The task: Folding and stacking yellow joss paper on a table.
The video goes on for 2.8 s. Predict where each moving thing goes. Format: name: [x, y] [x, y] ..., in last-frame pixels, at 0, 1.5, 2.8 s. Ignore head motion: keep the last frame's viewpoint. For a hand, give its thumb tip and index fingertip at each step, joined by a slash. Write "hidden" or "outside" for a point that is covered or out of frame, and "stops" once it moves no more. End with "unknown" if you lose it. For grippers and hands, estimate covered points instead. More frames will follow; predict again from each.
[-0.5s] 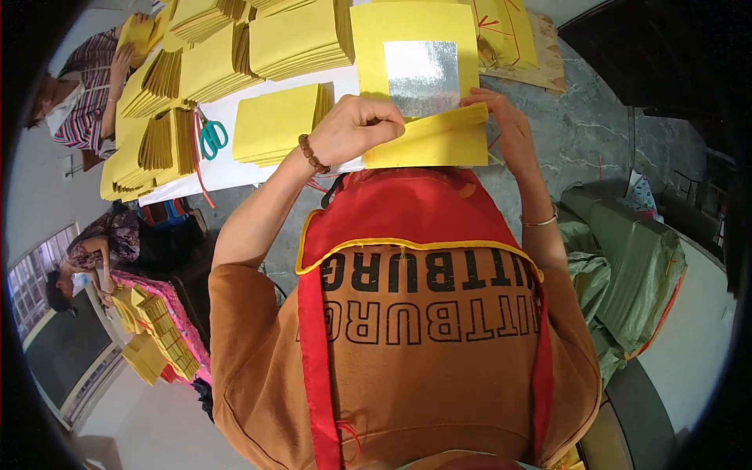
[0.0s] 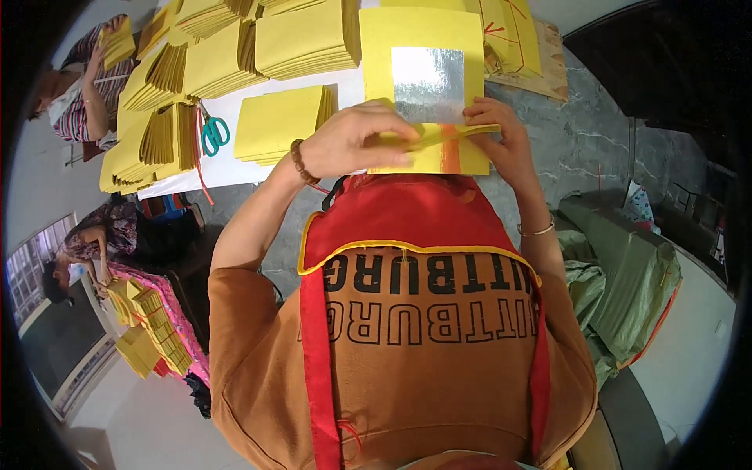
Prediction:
folded yellow joss paper: [428, 136] [428, 102] [424, 104]
left hand: [399, 151]/[406, 134] [389, 96]/[389, 94] [445, 143]/[448, 94]
right hand: [471, 132]/[469, 119] [460, 121]/[471, 86] [467, 138]/[480, 104]

